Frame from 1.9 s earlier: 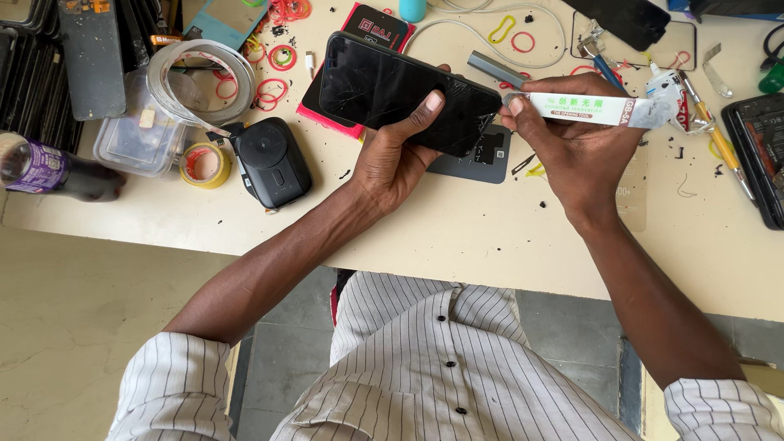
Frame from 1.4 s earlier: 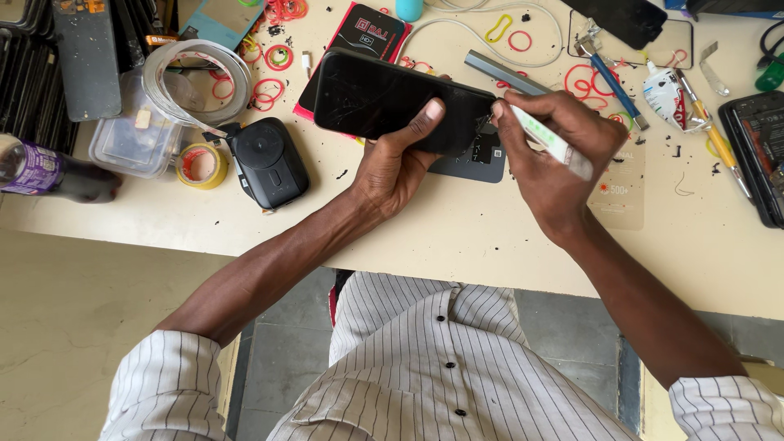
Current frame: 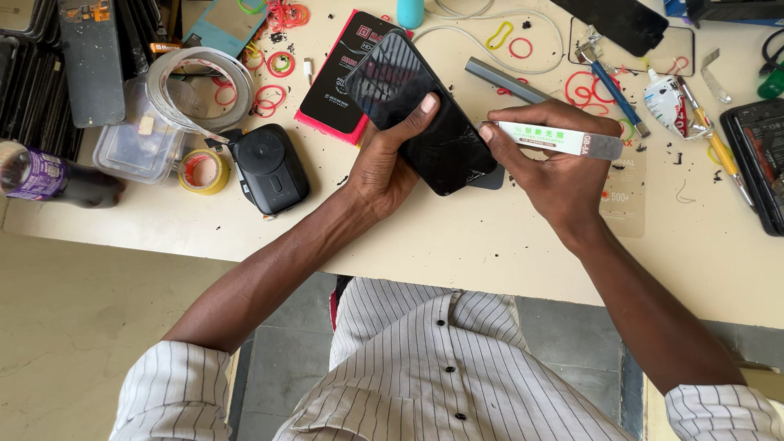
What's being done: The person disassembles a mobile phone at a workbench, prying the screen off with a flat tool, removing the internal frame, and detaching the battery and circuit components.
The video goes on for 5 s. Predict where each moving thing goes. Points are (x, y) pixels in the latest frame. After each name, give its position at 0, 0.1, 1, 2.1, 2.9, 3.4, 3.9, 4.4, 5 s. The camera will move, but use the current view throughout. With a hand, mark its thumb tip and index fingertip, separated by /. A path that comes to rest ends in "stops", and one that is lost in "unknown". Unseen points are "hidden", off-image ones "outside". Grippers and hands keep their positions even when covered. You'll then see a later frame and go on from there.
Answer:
black phone with cracked screen: (421, 113) (422, 113) (429, 118) (444, 139) (450, 151) (455, 167) (452, 174) (450, 178) (452, 191)
flat metal pry tool with white and green label: (554, 138) (554, 139) (548, 124) (564, 124) (544, 129) (542, 133) (571, 103) (566, 128) (532, 103)
left hand: (428, 104)/(434, 98) (429, 103)/(435, 94) (439, 108)/(441, 97) (435, 112)/(438, 99) (456, 133)/(453, 110) (470, 153)/(472, 129) (477, 163)/(469, 147) (482, 176)/(477, 142) (478, 190)/(476, 151)
right hand: (490, 129)/(497, 118) (488, 128)/(496, 124) (484, 119)/(491, 111) (496, 111)/(504, 98) (486, 117)/(498, 106) (483, 107)/(496, 99) (495, 104)/(502, 94) (497, 117)/(505, 106) (498, 116)/(503, 108)

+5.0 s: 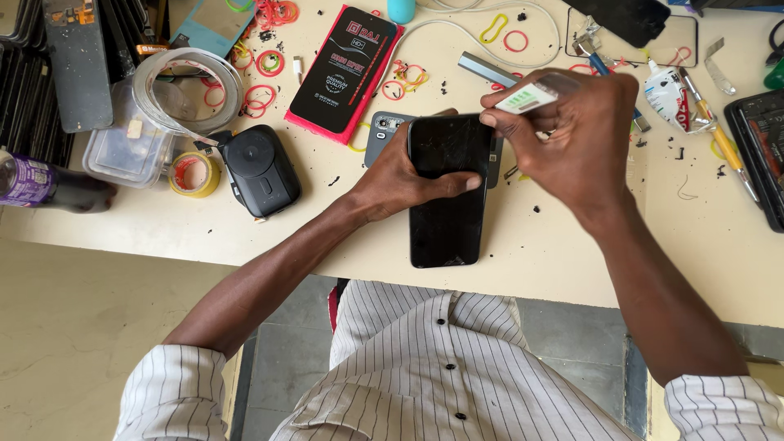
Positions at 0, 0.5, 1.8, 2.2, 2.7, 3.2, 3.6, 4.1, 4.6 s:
black phone with cracked screen: (448, 190) (438, 184) (430, 187) (424, 188) (428, 193) (430, 185) stops
flat metal pry tool with white and green label: (529, 98) (603, 57) (569, 98) (536, 140) (568, 120) (586, 112) (578, 92) (583, 93) (534, 153)
left hand: (476, 189)/(473, 148) (472, 159)/(465, 142) (473, 163)/(442, 141) (469, 169)/(438, 141) (471, 177)/(438, 150) (467, 170)/(437, 141) (467, 171)/(437, 141) (469, 168)/(434, 140) (476, 169)/(426, 143)
right hand: (494, 112)/(500, 103) (526, 86)/(523, 75) (496, 125)/(503, 109) (485, 128)/(490, 123) (486, 129)/(492, 120) (519, 123)/(520, 102) (514, 114)/(525, 98) (509, 114)/(523, 97) (481, 121)/(496, 121)

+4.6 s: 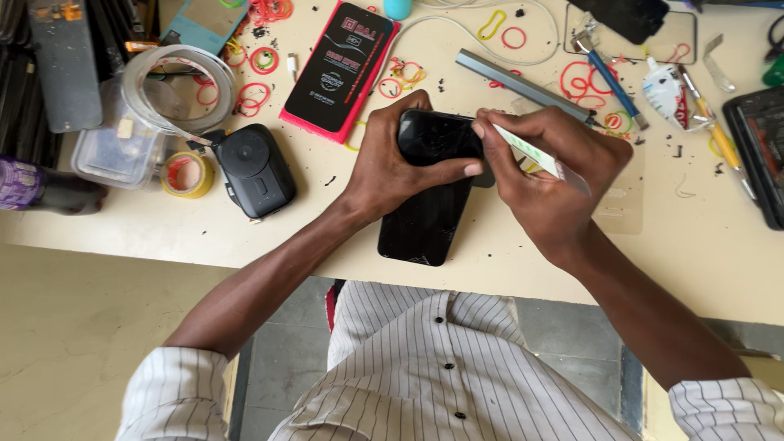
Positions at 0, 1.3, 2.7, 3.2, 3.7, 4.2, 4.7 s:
black phone with cracked screen: (430, 187) (427, 174) (435, 183) (437, 184) (455, 191) (415, 61) (418, 90)
flat metal pry tool with white and green label: (537, 154) (576, 88) (566, 130) (546, 145) (582, 94) (612, 93) (588, 103)
left hand: (476, 170)/(426, 143) (466, 155)/(455, 132) (487, 178)/(447, 145) (497, 183)/(463, 143) (452, 241)/(468, 153) (387, 53)/(389, 49) (435, 88)/(436, 87)
right hand: (483, 122)/(498, 122) (517, 120)/(517, 97) (491, 116)/(515, 116) (494, 125)/(515, 128) (507, 112)/(523, 111) (525, 101)/(547, 98) (508, 117)/(512, 106)

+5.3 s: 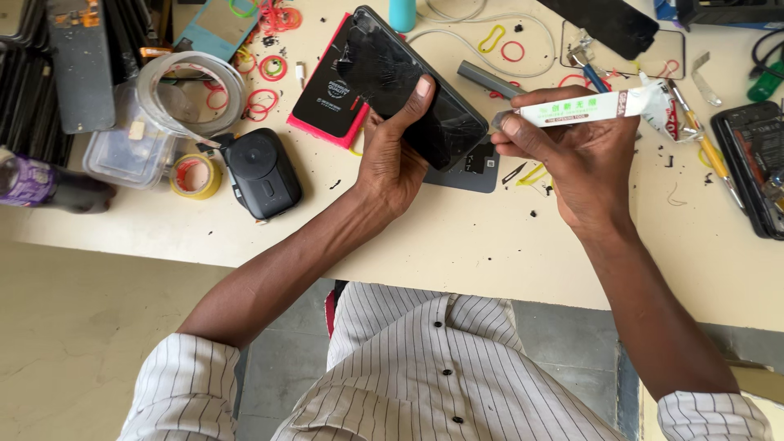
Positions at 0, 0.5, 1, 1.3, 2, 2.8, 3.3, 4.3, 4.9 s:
black phone with cracked screen: (410, 88) (408, 89) (477, 158) (423, 83) (408, 94) (393, 101) (396, 99) (398, 92) (396, 92)
flat metal pry tool with white and green label: (578, 110) (571, 116) (547, 114) (592, 98) (575, 125) (546, 150) (558, 146) (582, 112) (574, 117)
left hand: (424, 87)/(423, 85) (423, 88)/(422, 84) (496, 175)/(490, 145) (433, 84)/(443, 81) (414, 92)/(426, 92) (426, 99)/(422, 90) (425, 101)/(427, 92) (422, 97)/(428, 89) (431, 106)/(433, 92)
right hand: (509, 122)/(518, 100) (504, 125)/(517, 109) (512, 109)/(521, 95) (543, 89)/(551, 73) (508, 120)/(522, 113) (487, 126)/(498, 125) (488, 125)/(501, 124) (513, 123)/(523, 105) (500, 123)/(521, 107)

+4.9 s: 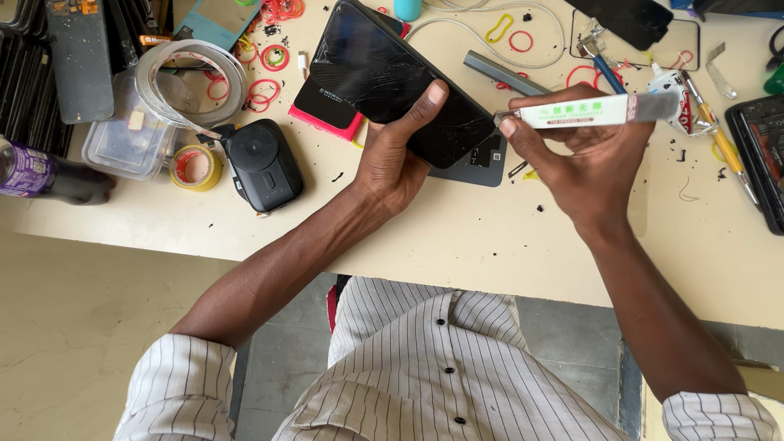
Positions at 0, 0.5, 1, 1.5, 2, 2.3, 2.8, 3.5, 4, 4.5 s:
black phone with cracked screen: (402, 83) (403, 90) (417, 87) (413, 83) (419, 85) (421, 87) (413, 88) (429, 91) stops
flat metal pry tool with white and green label: (588, 111) (511, 166) (531, 125) (614, 69) (580, 89) (579, 89) (517, 139) (522, 119) (515, 127) (524, 106)
left hand: (437, 98)/(439, 84) (449, 109)/(444, 96) (472, 122)/(465, 101) (456, 105)/(456, 87) (463, 122)/(450, 93) (464, 125)/(441, 93) (462, 121)/(440, 93) (458, 135)/(451, 109) (476, 124)/(462, 115) (461, 126)/(460, 110)
right hand: (510, 117)/(532, 100) (499, 126)/(506, 126) (501, 125)/(503, 119) (546, 83)/(543, 78) (514, 108)/(520, 96) (509, 111)/(517, 100) (486, 119)/(496, 110) (494, 138)/(493, 124) (497, 145)/(499, 131) (485, 146)/(485, 129)

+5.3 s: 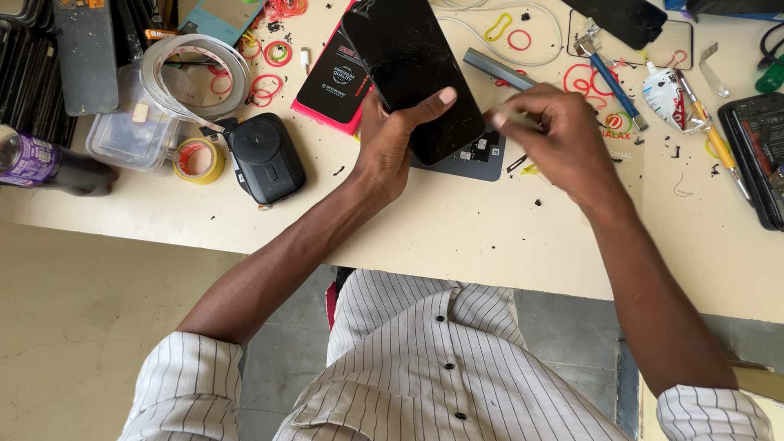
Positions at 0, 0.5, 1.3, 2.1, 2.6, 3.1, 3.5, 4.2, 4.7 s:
black phone with cracked screen: (414, 76) (420, 79) (420, 84) (440, 99) (453, 98) (456, 115) (457, 123) (455, 117) (473, 143)
flat metal pry tool with white and green label: (519, 119) (590, 89) (551, 120) (557, 62) (558, 58) (572, 70) (588, 61) (574, 84) (595, 93)
left hand: (452, 99)/(439, 85) (445, 101)/(435, 86) (445, 84)/(445, 82) (450, 80)/(439, 69) (467, 62)/(465, 64) (470, 81)/(471, 83) (466, 78)/(470, 84) (460, 72)/(467, 79) (485, 91)/(492, 102)
right hand: (496, 121)/(493, 116) (522, 101)/(528, 85) (500, 116)/(511, 108) (496, 99)/(500, 77) (504, 97)/(507, 77) (509, 95)/(516, 74) (526, 75)/(530, 52) (509, 97)/(528, 75) (523, 89)/(539, 73)

